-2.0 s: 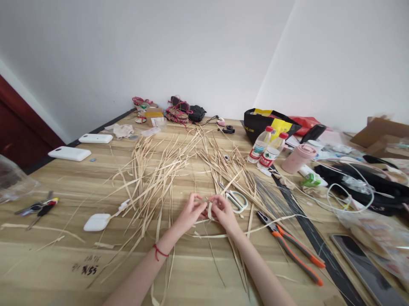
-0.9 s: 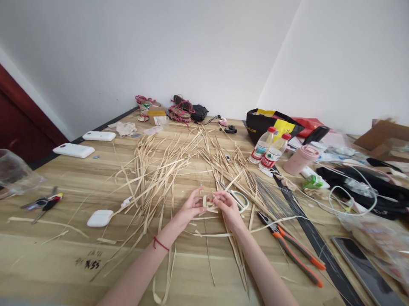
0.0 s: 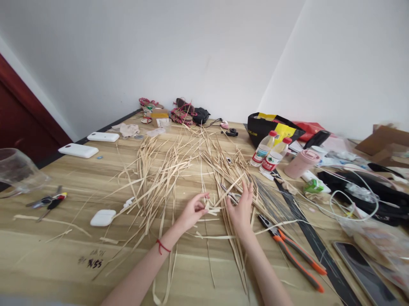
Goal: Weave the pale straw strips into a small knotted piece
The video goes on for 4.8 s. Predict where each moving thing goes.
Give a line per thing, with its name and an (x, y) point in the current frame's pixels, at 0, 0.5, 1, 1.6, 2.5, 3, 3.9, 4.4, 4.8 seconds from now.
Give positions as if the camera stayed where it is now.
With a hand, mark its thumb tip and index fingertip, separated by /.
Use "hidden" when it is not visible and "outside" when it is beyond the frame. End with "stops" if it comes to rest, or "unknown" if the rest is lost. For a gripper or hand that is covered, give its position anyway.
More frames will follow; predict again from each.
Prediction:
right hand: (230, 197)/(243, 183) (211, 210)/(213, 210) (214, 213)/(215, 215) (211, 213)/(214, 217) (211, 215)/(212, 217) (212, 217)/(214, 219) (208, 212)/(210, 215) (208, 214)/(214, 216) (212, 212)/(215, 214)

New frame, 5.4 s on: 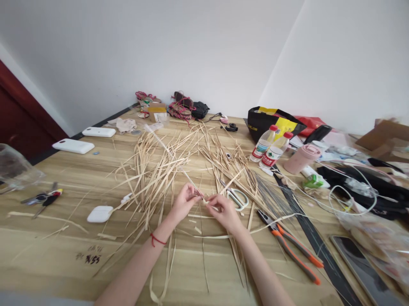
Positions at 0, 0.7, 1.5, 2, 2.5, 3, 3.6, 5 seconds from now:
small knotted straw piece with long tails: (204, 201) (205, 201) (205, 201) (205, 201) (205, 204) (206, 207) (209, 225) (201, 203)
left hand: (201, 198)/(193, 194) (203, 197)/(191, 188) (203, 199)/(192, 191) (205, 200)/(193, 189) (205, 200)/(196, 190) (209, 204)/(207, 197) (217, 223)/(210, 209) (200, 194)/(191, 190)
right hand: (208, 207)/(210, 209) (213, 203)/(218, 194) (207, 207)/(209, 201) (207, 207)/(208, 200) (205, 211)/(204, 212) (211, 206)/(209, 202) (222, 192)/(218, 188) (206, 209)/(207, 203)

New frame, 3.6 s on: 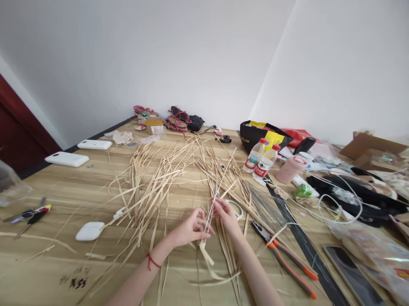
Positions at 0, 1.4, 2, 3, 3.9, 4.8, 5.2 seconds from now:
small knotted straw piece with long tails: (204, 239) (196, 215) (196, 217) (201, 218) stops
left hand: (212, 236)/(205, 221) (195, 207)/(187, 202) (197, 211)/(188, 207) (202, 220)/(193, 206) (200, 212)/(193, 204) (200, 212)/(192, 206) (202, 220)/(194, 206)
right hand: (217, 204)/(213, 199) (202, 222)/(202, 215) (203, 223)/(202, 218) (206, 216)/(205, 217) (204, 220)/(205, 220) stops

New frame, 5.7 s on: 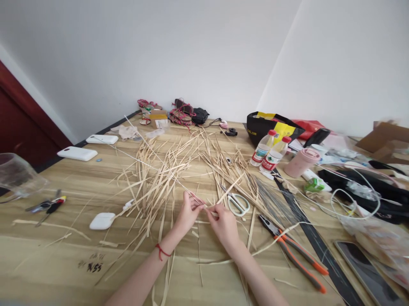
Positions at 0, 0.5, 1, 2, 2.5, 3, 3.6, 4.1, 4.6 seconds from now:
short pale straw strip: (229, 189) (229, 189) (229, 189) (229, 192) (228, 192) (226, 197) (219, 195) (216, 199) (216, 199)
bundle of long pale straw strips: hidden hidden hidden (240, 186) (240, 186) (240, 186) (240, 186) (240, 186) (245, 192)
left hand: (206, 206)/(195, 198) (208, 208)/(196, 198) (209, 209)/(199, 197) (209, 208)/(207, 199) (203, 200)/(200, 191) (202, 200)/(196, 194) (201, 198)/(197, 193) (204, 202)/(203, 199) (204, 203)/(202, 200)
right hand: (209, 211)/(209, 215) (197, 226)/(196, 223) (195, 229)/(200, 230) (234, 202)/(226, 193) (227, 198)/(227, 189) (223, 200)/(232, 193) (219, 200)/(218, 199) (226, 198)/(223, 195) (245, 197)/(242, 195)

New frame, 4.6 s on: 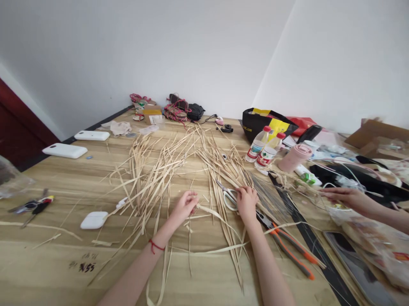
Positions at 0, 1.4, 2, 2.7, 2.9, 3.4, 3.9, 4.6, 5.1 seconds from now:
bundle of long pale straw strips: (240, 188) (201, 191) (201, 192) (205, 191) (207, 192) (207, 189) (209, 188) stops
long flat pale straw strip: hidden hidden hidden (202, 202) (202, 200) (198, 202) (191, 192) (198, 190) (201, 186)
left hand: (199, 199)/(198, 196) (189, 188)/(192, 195) (192, 191)/(196, 200) (204, 202)/(210, 210) (204, 201)/(209, 207) (200, 200)/(201, 215) (188, 194)/(182, 202) (188, 194)/(182, 203) (180, 187)/(193, 190)
right hand: (240, 193)/(237, 191) (223, 198)/(219, 195) (218, 198)/(216, 196) (215, 201)/(210, 193) (214, 203)/(211, 198) (213, 207)/(205, 193) (213, 206)/(205, 193) (228, 190)/(230, 187) (227, 190)/(228, 186)

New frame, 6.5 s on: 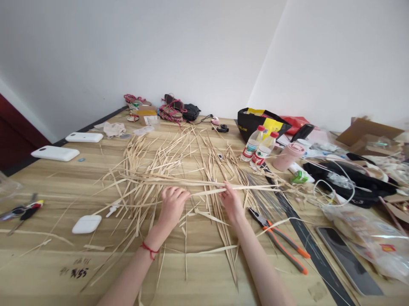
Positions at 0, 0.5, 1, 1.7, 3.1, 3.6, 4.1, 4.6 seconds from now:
bundle of long pale straw strips: (204, 184) (204, 163) stops
right hand: (228, 187)/(225, 183) (239, 184)/(233, 182) (252, 182)/(237, 180) (241, 186)/(231, 178) (230, 190)/(228, 187) (230, 187)/(227, 184) (228, 186)/(226, 187) (224, 191)/(223, 192)

